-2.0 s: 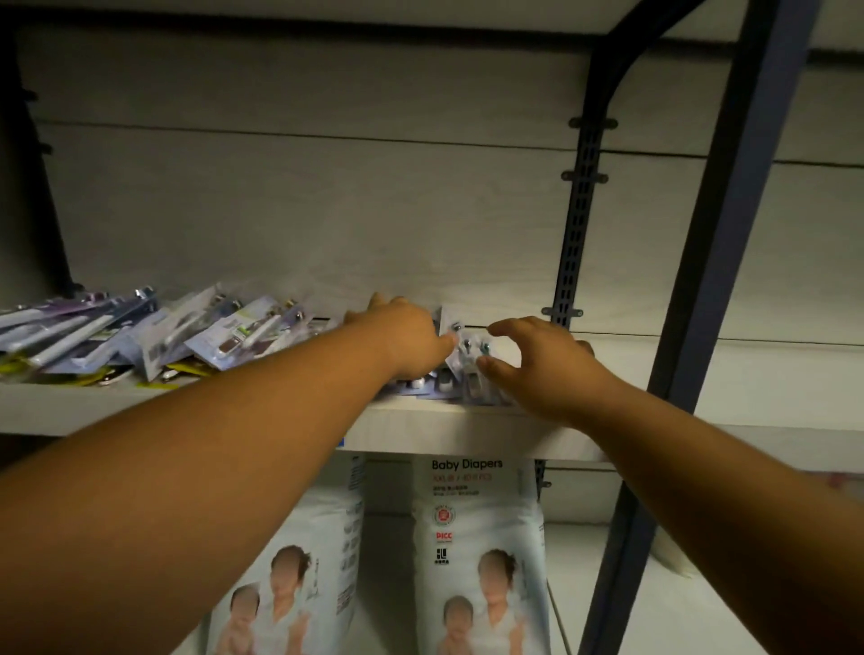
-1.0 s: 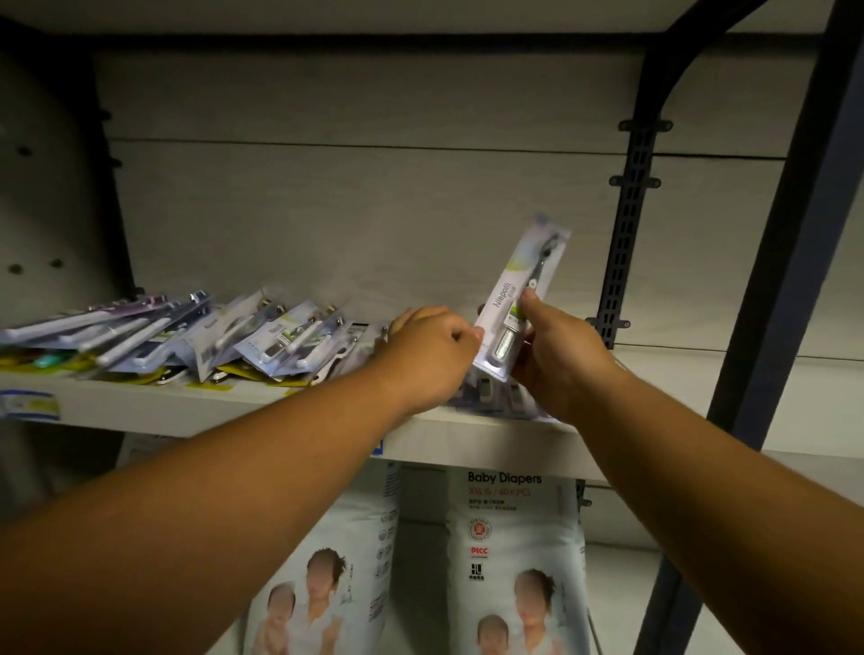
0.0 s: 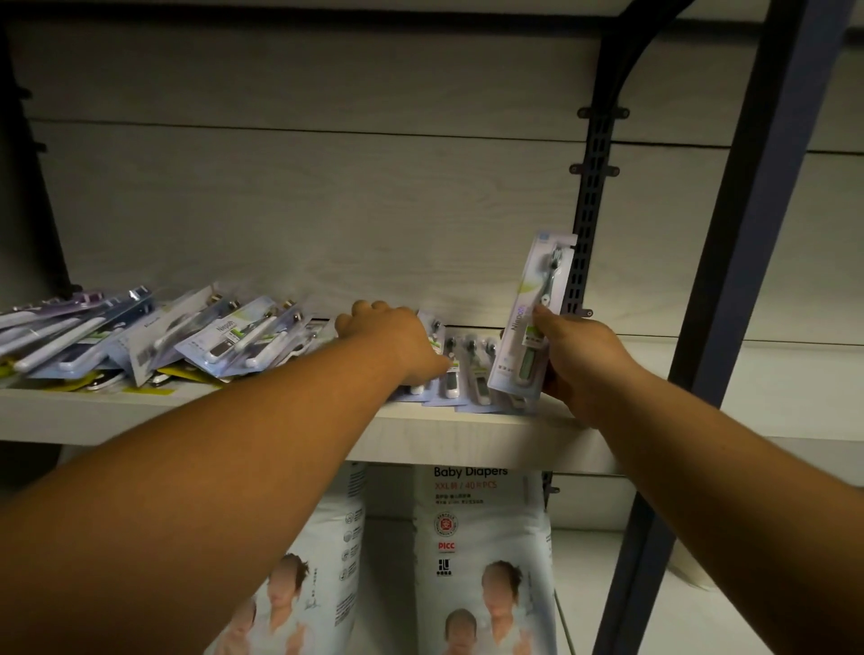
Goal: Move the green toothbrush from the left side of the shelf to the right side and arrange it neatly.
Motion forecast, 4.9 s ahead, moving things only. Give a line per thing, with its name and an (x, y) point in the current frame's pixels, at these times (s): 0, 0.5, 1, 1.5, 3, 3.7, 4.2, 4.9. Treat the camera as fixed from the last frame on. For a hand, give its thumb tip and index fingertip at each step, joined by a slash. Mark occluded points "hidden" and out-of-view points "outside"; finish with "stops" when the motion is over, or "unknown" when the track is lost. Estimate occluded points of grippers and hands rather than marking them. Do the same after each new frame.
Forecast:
green toothbrush in blister pack: (535, 317) (519, 316) (474, 300) outside outside outside outside outside
green toothbrush in blister pack: (425, 340) (408, 283) (382, 262) outside outside outside outside outside
left hand: (451, 361)/(398, 322) (414, 310)/(399, 303) (414, 329)/(417, 317) outside/(834, 430) outside outside outside outside
right hand: (535, 309)/(525, 322) (525, 309)/(506, 324) (506, 319)/(487, 330) outside outside outside outside outside

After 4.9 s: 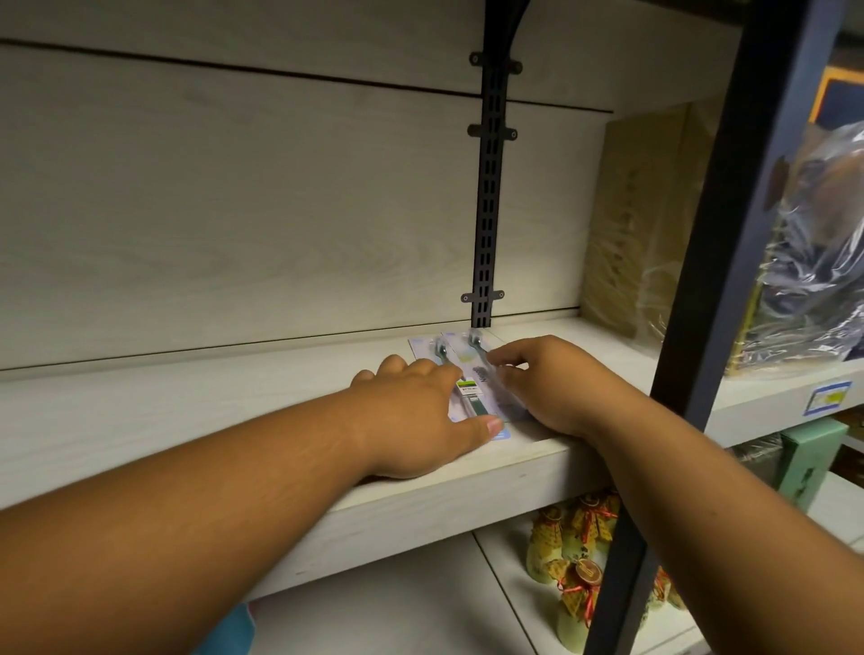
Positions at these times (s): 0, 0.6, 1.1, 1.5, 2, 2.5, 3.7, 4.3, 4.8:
green toothbrush in blister pack: (462, 385) (476, 384) (479, 392) (462, 474) hidden hidden hidden hidden hidden
left hand: (499, 422)/(462, 375) (502, 420)/(465, 366) (498, 403)/(461, 346) outside/(15, 312) unknown
right hand: (504, 363)/(485, 352) (507, 376)/(482, 352) (500, 356)/(489, 333) (216, 321)/(213, 239) unknown

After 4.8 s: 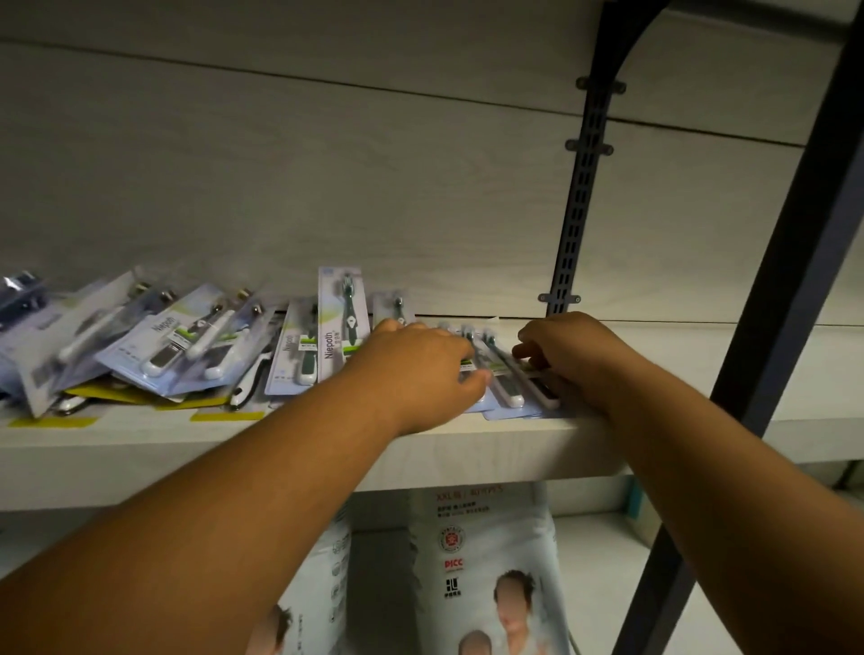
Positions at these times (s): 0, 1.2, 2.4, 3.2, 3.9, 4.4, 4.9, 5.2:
green toothbrush in blister pack: hidden (404, 291) (470, 253) (472, 245) (622, 207) outside outside outside
green toothbrush in blister pack: (343, 324) (343, 324) (347, 357) (377, 249) (456, 195) outside outside outside
left hand: (488, 368)/(473, 360) (421, 294)/(427, 311) (387, 349)/(338, 322) (407, 291)/(345, 224) (550, 307)/(478, 179) outside outside outside
right hand: (529, 337)/(520, 354) (425, 313)/(427, 322) (472, 252)/(468, 243) (478, 246)/(469, 236) (614, 220)/(615, 188) outside outside outside

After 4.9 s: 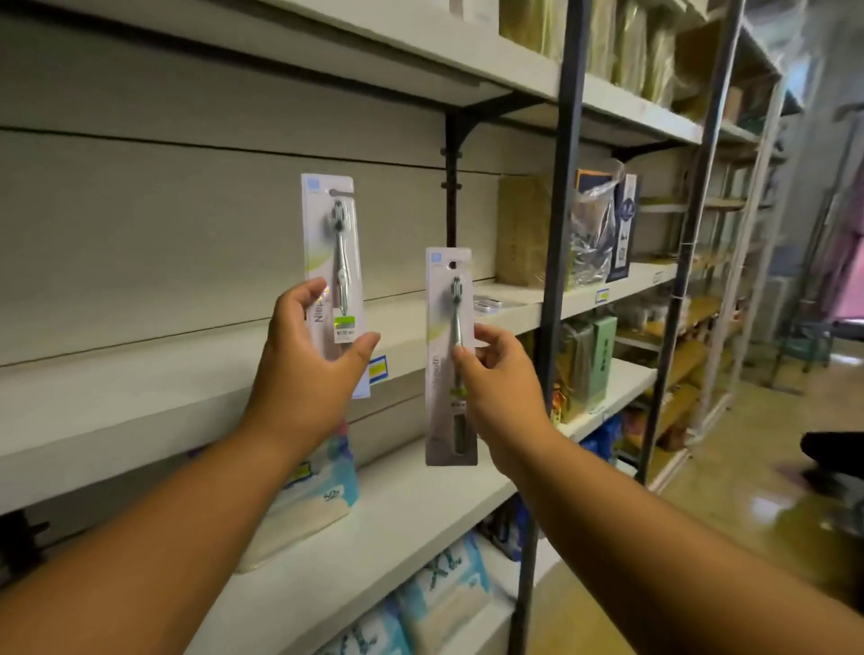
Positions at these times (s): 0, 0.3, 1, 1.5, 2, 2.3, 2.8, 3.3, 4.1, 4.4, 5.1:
green toothbrush in blister pack: (451, 357) (482, 306) (444, 295) (451, 310) (447, 311) (449, 311) (452, 306) (454, 305) (458, 304) (457, 303) hidden
green toothbrush in blister pack: (336, 285) (340, 285) (402, 279) (439, 274) (424, 296) (422, 301) (420, 306) (438, 306) (446, 304) (453, 299) hidden
left hand: (371, 333)/(322, 280) (370, 301)/(339, 275) (400, 279)/(397, 289) (420, 277)/(424, 287) (398, 295)/(410, 296) (398, 300)/(405, 297) (403, 309)/(398, 303) (429, 317)/(411, 306) (438, 317)/(424, 300) (450, 307)/(422, 291) (252, 333)/(168, 263)
right hand: (459, 342)/(468, 322) (493, 298)/(503, 285) (440, 283)/(442, 288) (434, 293)/(435, 301) (442, 284)/(432, 283) (444, 304)/(433, 307) (444, 299)/(439, 307) (445, 285)/(437, 293) (449, 297)/(436, 302) (446, 282)/(432, 282) (277, 281)/(220, 239)

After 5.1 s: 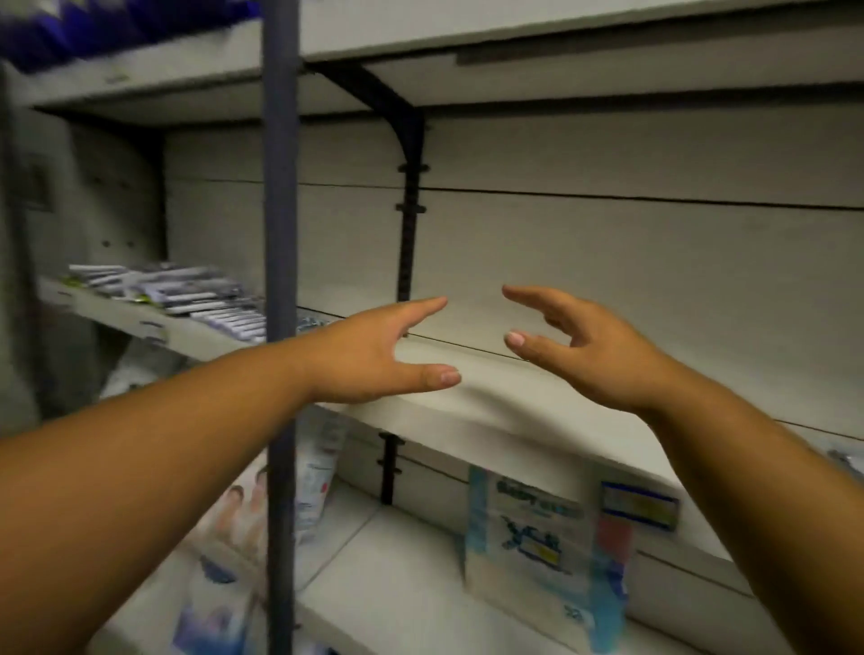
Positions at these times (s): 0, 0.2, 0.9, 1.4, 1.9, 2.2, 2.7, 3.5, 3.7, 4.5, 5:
green toothbrush in blister pack: hidden hidden hidden hidden (268, 329) (268, 329) (268, 329) (274, 319) (277, 302) (267, 282) (201, 233)
green toothbrush in blister pack: hidden hidden hidden hidden (256, 325) (256, 325) (256, 325) (256, 325) (249, 322) (257, 277) (206, 246)
left hand: (460, 371)/(452, 289) (192, 347)/(206, 272) (83, 316)/(98, 265) (207, 296)/(220, 263) (239, 317)/(267, 291) (236, 320)/(266, 309) (233, 325)/(262, 317) (225, 321)/(257, 305) (225, 303)/(255, 291) (236, 281)/(242, 283) (183, 257)/(197, 258)
right hand: (512, 331)/(506, 278) (257, 319)/(285, 271) (125, 316)/(152, 278) (188, 317)/(207, 286) (240, 295)/(258, 293) (270, 299)/(286, 306) (289, 300)/(311, 315) (275, 314)/(289, 329) (279, 298)/(293, 309) (269, 264)/(296, 262) (219, 241)/(237, 201)

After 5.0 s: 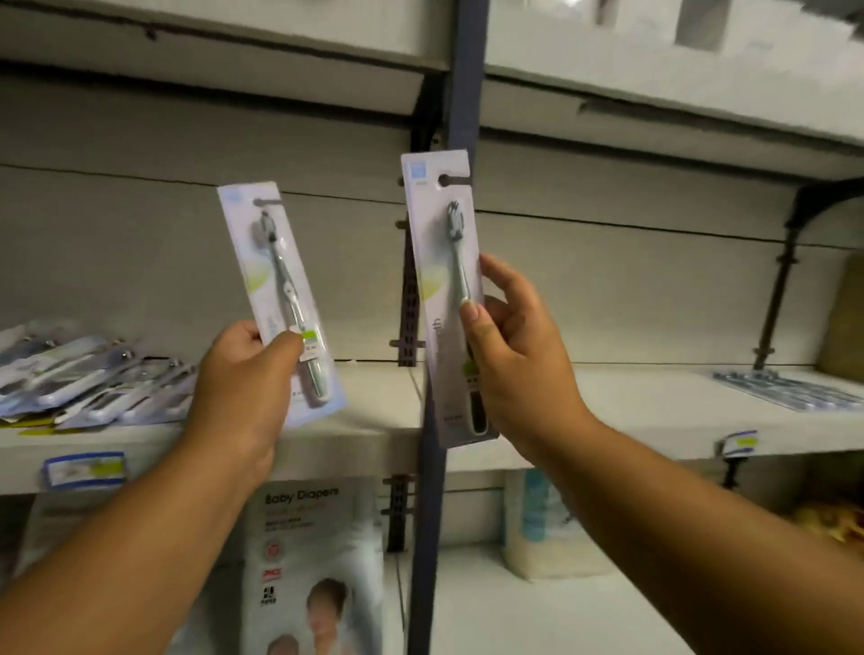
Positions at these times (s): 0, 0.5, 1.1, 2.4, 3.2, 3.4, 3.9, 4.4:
green toothbrush in blister pack: (451, 297) outside (802, 334) (732, 398) (755, 395) (761, 395) (769, 391) (769, 391)
green toothbrush in blister pack: (281, 304) (700, 308) (706, 325) (683, 364) (690, 371) (698, 378) (713, 397) (720, 397)
left hand: (300, 330)/(303, 325) (724, 372)/(715, 351) (725, 351)/(716, 342) (714, 364)/(700, 345) (719, 362)/(712, 369) (725, 369)/(715, 370) (742, 392)/(721, 387) (748, 389)/(716, 374)
right hand: (467, 304)/(479, 249) outside (815, 321)/(807, 304) (737, 367)/(717, 358) (750, 389)/(730, 390) (748, 383)/(726, 382) (752, 354)/(730, 361) (742, 358)/(724, 364)

